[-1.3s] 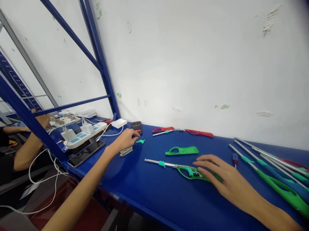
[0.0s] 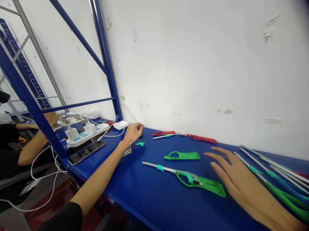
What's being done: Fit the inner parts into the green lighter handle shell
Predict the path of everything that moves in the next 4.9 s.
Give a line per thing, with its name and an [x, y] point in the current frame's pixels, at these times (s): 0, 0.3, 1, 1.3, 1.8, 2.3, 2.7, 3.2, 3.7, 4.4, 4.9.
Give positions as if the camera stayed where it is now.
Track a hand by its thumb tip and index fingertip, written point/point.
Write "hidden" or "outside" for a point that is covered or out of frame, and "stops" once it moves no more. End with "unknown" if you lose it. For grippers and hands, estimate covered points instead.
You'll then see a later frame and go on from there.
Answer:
tiny metal pin: hidden hidden hidden hidden hidden hidden hidden [195, 157] [185, 162] stops
left hand: [146, 128]/[144, 124] [141, 128]/[140, 124] [130, 142]/[130, 141] [132, 143]/[131, 142] [132, 142]/[132, 142] [135, 134]/[134, 133] [157, 135]/[156, 133] [198, 159]/[194, 160] [188, 157]/[185, 154] [125, 150]/[123, 148] [130, 144]/[129, 141]
right hand: [214, 165]/[205, 154] [213, 167]/[204, 157] [211, 169]/[204, 161] [211, 170]/[204, 162] [210, 172]/[204, 166] [206, 173]/[201, 173] [206, 173]/[216, 180] [197, 163]/[197, 158] [201, 163]/[202, 157] [202, 166]/[199, 164] [201, 167]/[199, 165]

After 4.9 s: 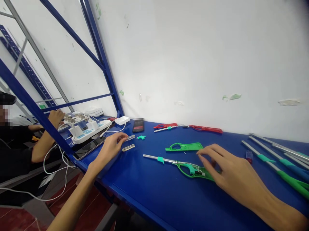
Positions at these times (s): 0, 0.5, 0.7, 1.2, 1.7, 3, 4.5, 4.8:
clear gas canister: [128, 139] [203, 162] [210, 158] [205, 164] [205, 164] [211, 155] [206, 154] [207, 156]
tiny white valve piece: [132, 138] [132, 138] hidden hidden hidden [195, 142] [194, 150] [195, 152]
left hand: [130, 138]/[129, 135] [201, 163]/[199, 158] [168, 129]/[167, 125] [140, 136]/[140, 133] [142, 136]/[142, 134] [194, 140]/[192, 140] [196, 150]/[194, 154] [198, 151]/[195, 157]
right hand: [203, 156]/[201, 155] [202, 164]/[195, 150] [204, 159]/[198, 149] [200, 162]/[195, 155] [199, 163]/[194, 155] [203, 157]/[202, 149] [203, 158]/[202, 151] [203, 159]/[202, 154]

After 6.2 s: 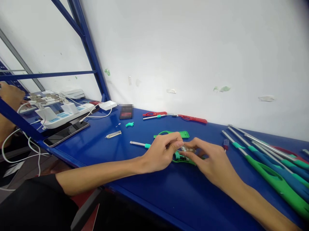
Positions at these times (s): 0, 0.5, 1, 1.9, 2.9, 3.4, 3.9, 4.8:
clear gas canister: [191, 150] [191, 152] [197, 149] [208, 145] [200, 156] [200, 155] [200, 156] [199, 153]
left hand: [189, 144]/[182, 151] [188, 146]/[182, 152] [189, 146]/[183, 149] [180, 153]/[182, 150] [182, 157]/[182, 154] stops

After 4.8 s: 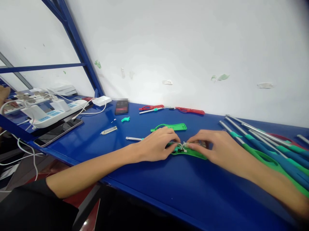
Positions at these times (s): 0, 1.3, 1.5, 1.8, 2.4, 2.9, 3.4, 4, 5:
right hand: [186, 145]/[187, 148] [189, 144]/[190, 143] [189, 144]/[190, 144] [192, 142]/[191, 143] [188, 145]/[190, 144] [188, 145]/[190, 145] [189, 145]/[188, 147] [188, 144]/[189, 142] [189, 143]/[185, 143]

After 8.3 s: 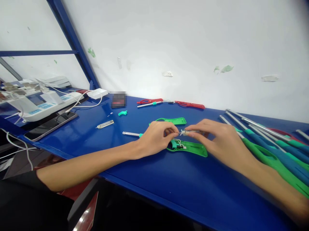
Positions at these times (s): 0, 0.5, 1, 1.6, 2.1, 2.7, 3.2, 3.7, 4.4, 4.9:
clear gas canister: [193, 132] [192, 134] [192, 135] [192, 133] [191, 136] [194, 134] [193, 134] [192, 136] [197, 143] [197, 145]
left hand: [181, 135]/[177, 135] [182, 137]/[177, 138] [182, 137]/[177, 138] [182, 136]/[177, 136] [181, 137]/[176, 137] [181, 135]/[176, 136] [181, 136]/[176, 136] [181, 136]/[176, 137] [179, 157]/[181, 141] [176, 160]/[175, 145]
right hand: [189, 132]/[188, 131] [187, 134]/[187, 133] [186, 136]/[187, 134] [187, 133]/[188, 132] [185, 135]/[186, 133] [187, 133]/[188, 131] [187, 134]/[187, 133] [186, 135]/[186, 134] [188, 143]/[187, 145] [188, 149]/[187, 150]

